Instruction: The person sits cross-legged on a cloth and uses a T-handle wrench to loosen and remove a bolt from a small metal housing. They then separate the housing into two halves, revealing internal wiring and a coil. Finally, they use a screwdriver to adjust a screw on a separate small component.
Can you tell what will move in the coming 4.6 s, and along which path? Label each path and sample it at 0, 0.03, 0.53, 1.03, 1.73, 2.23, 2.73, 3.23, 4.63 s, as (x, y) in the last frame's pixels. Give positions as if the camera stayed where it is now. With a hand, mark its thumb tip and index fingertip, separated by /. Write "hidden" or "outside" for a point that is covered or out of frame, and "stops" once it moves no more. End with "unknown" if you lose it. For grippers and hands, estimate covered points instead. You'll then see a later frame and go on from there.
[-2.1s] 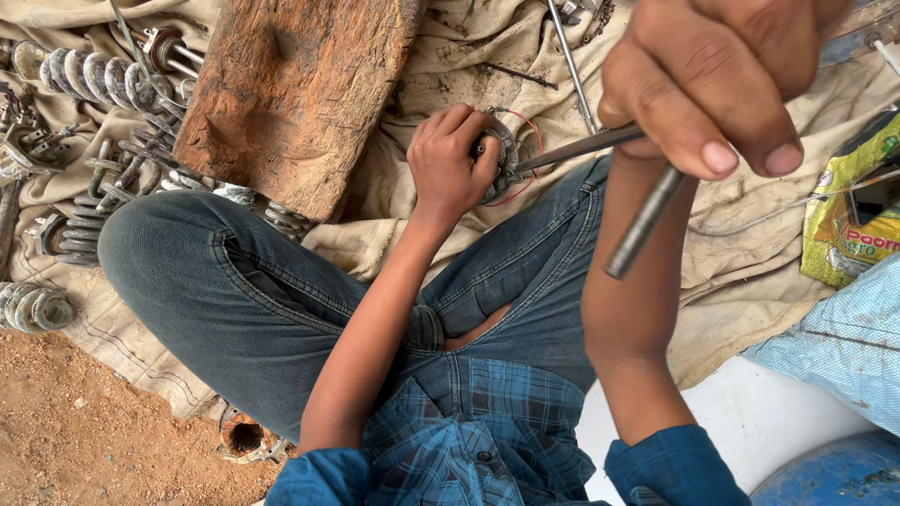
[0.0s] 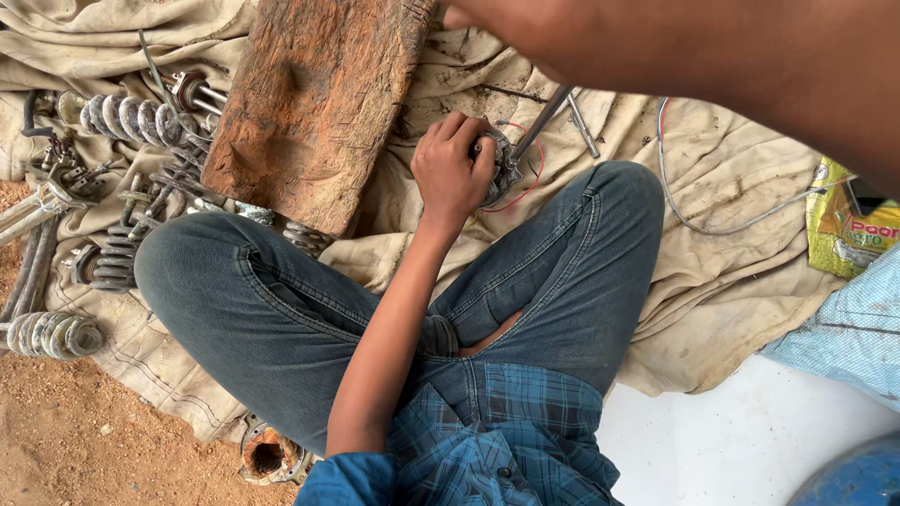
T-handle socket wrench: (546, 115) (533, 129) (557, 95) (562, 114) (583, 131) (610, 100) (611, 132) (611, 159) (620, 95)
right hand: (482, 44)/(501, 2) (482, 64)/(497, 24) (652, 52)/outside (558, 105)/(574, 41) (510, 68)/(512, 21) (735, 120)/(744, 17) unknown

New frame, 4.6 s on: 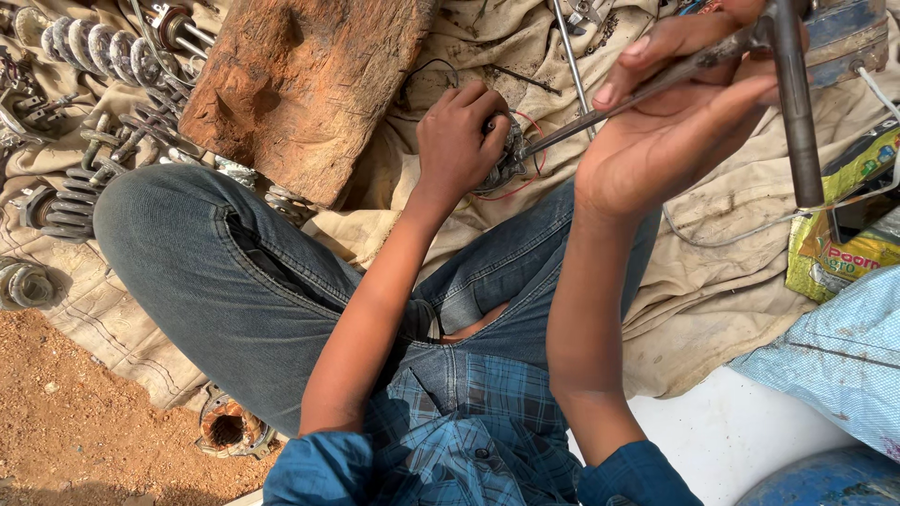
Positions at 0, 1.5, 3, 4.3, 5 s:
T-handle socket wrench: (647, 91) (638, 95) (607, 87) (602, 82) (623, 91)
right hand: (739, 86)/(722, 30) (661, 101)/(667, 44) (586, 90)/(648, 73) (587, 101)/(615, 56) (592, 95)/(642, 58)

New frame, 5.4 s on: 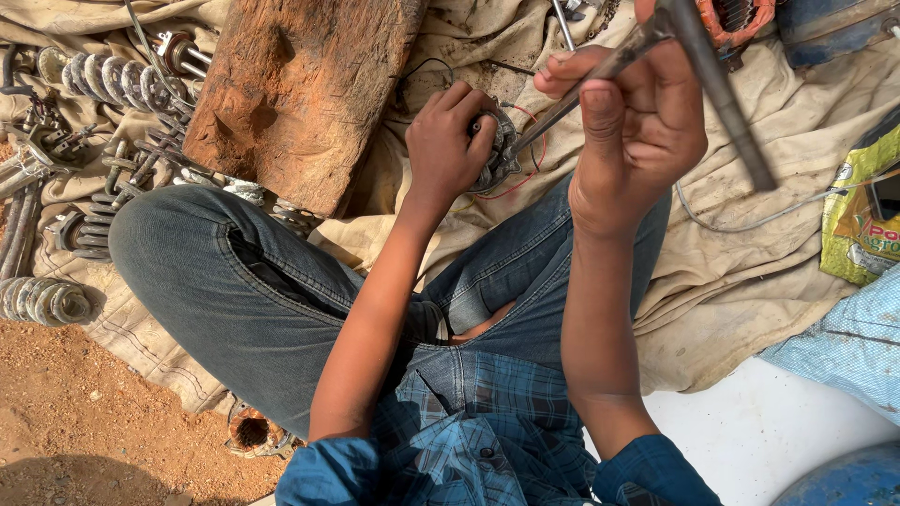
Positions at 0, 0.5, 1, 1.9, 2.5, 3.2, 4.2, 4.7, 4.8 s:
T-handle socket wrench: (598, 79) (583, 94) (577, 86) (572, 74) (564, 65) (623, 83) (614, 57) (610, 48) (610, 48)
right hand: (587, 91)/(628, 24) (574, 89)/(598, 51) (555, 93)/(593, 50) (557, 83)/(588, 23) (541, 94)/(546, 53) (583, 112)/(595, 57) unknown

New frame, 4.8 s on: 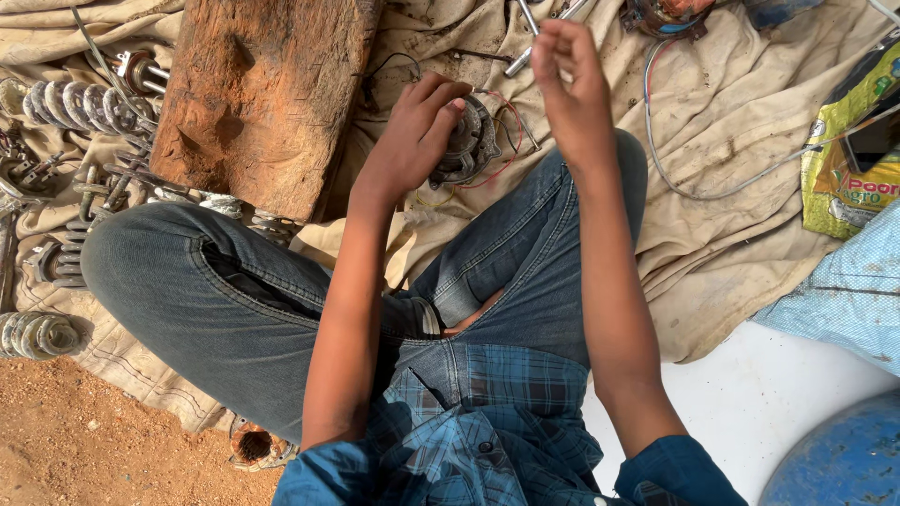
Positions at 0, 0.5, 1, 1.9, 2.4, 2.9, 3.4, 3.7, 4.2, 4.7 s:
metal motor housing with rotor: (464, 138) (451, 135) (450, 134) (447, 138) (449, 133) (447, 134) (450, 132) (469, 97) (466, 97) (497, 94)
stator coil with wires: hidden hidden hidden hidden hidden hidden hidden (463, 138) (451, 143) (451, 53)
metal motor end bracket: hidden hidden hidden hidden hidden hidden hidden (459, 159) (447, 170) (437, 153)
long thin bolt: hidden hidden hidden (351, 70) (382, 99) (416, 84) stops
left hand: (454, 107)/(465, 89) (401, 127)/(404, 116) (419, 126)/(410, 117) (333, 62)/(336, 57) (361, 54)/(359, 52) (355, 48)/outside (435, 192)/(433, 189) (425, 169)/(435, 148) (436, 199)/(423, 112) (389, 181)/(372, 89)
right hand: (539, 56)/(551, 28) (444, 171)/(449, 114) (443, 173)/(449, 115) (443, 173)/(447, 114) (443, 171)/(449, 111) (441, 172)/(454, 104) (444, 162)/(461, 101) (462, 113)/(484, 75) (435, 118)/(487, 70) (466, 130)/(514, 47)

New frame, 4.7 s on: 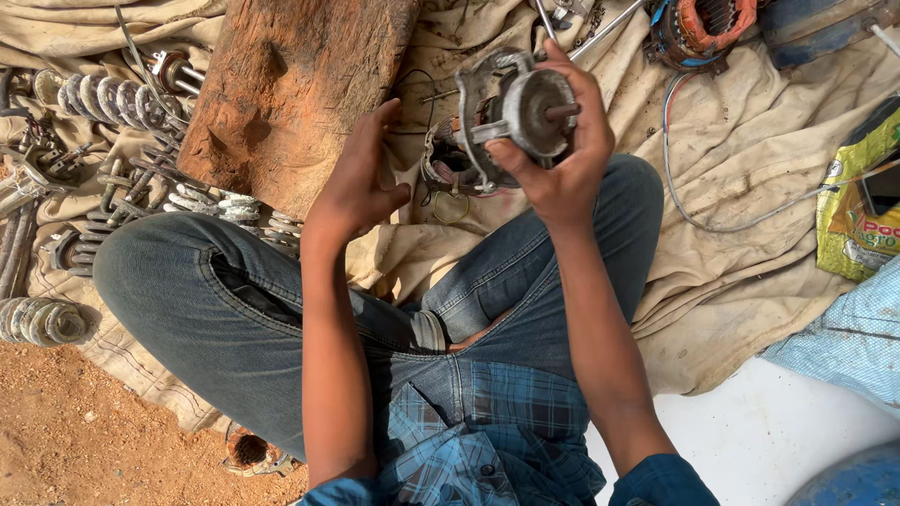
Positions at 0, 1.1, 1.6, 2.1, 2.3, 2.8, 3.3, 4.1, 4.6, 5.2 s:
metal motor housing with rotor: (520, 112) (506, 138) (382, 124) (370, 76) (377, 76) (362, 65) (407, 63) (545, 34) (610, 6) outside
left hand: (405, 190)/(395, 99) (486, 171)/(461, 118) (409, 123)/(364, 75) (402, 108)/(365, 28) (406, 108)/(365, 29) (403, 82)/outside (453, 125)/(391, 11) (429, 85)/(408, 48) (429, 90)/(414, 56) (304, 43)/(302, 29)
right hand: (487, 146)/(540, 68) (573, 144)/(528, 106) (605, 105)/(574, 69) (364, 152)/(372, 25) (369, 142)/(382, 34) (355, 135)/outside (398, 134)/outside (516, 74)/(557, 24) (573, 45)/outside (582, 66)/outside

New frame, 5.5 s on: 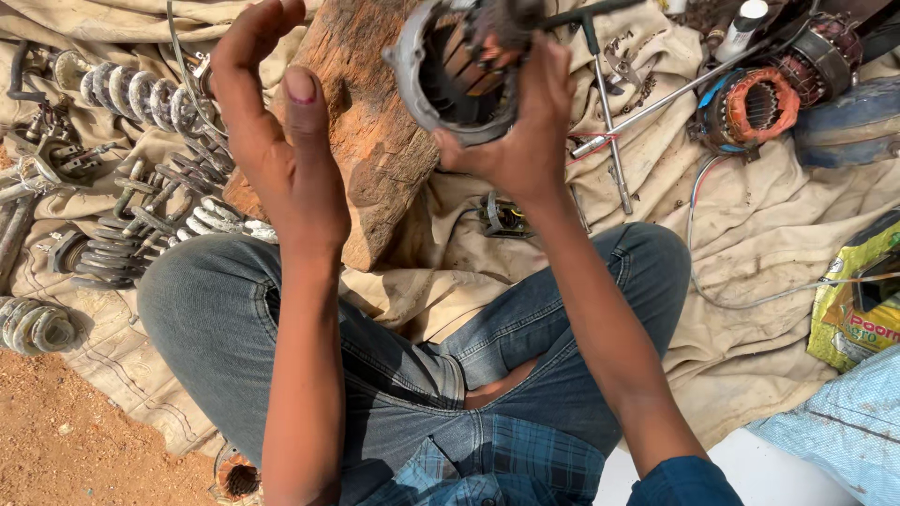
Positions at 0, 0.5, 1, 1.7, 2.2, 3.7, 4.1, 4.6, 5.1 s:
metal motor housing with rotor: (464, 67) (437, 72) (489, 165) (635, 146) (601, 114) (601, 114) (587, 106) stops
metal motor end bracket: (506, 216) (506, 216) (511, 217) (518, 218) (497, 228) (485, 260) (489, 258) (501, 222) (507, 236)
left hand: (321, 90)/(292, 28) (459, 40)/outside (460, 116)/(457, 95) (507, 198)/(484, 175) (469, 207)/(488, 170) (454, 238)/(460, 211) (463, 236)/(462, 212) (471, 230)/(460, 202) (481, 249)/(461, 205)
right hand: (446, 129)/(529, 19) (419, 137)/(453, 33) (630, 187)/(559, 134) (720, 168)/(678, 154) (591, 152)/(595, 148) (662, 124)/(663, 121) (639, 99)/(624, 110) (576, 109)/(628, 101) (580, 102)/(647, 86)

